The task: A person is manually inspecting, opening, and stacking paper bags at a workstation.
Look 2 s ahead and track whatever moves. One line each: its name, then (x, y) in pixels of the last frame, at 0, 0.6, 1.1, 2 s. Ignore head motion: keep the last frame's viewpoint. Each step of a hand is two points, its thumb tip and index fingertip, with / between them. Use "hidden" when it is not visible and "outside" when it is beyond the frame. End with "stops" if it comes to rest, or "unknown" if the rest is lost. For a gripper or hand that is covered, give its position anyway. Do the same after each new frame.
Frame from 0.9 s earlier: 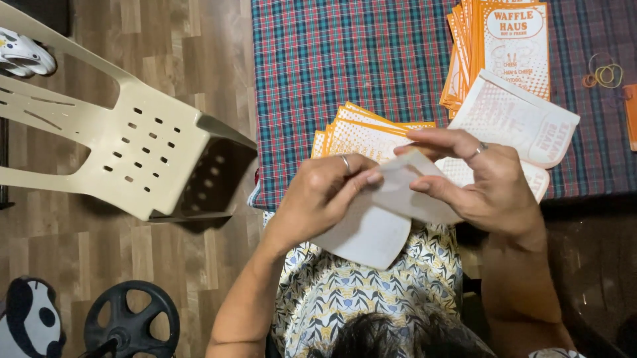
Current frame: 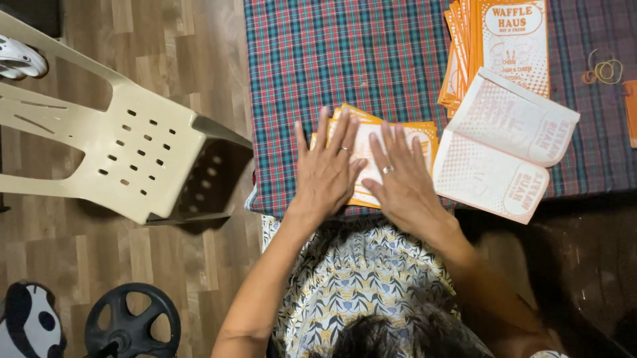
white paper bag with faint print: (503, 146) (502, 144) (563, 170) (443, 182)
left hand: (364, 158)/(357, 120) (382, 196)/(373, 132) (395, 155)/(388, 133) (396, 175)/(388, 167)
right hand: (362, 177)/(371, 136) (524, 156)/(567, 148) (629, 190)/(630, 181) (486, 175)/(509, 158)

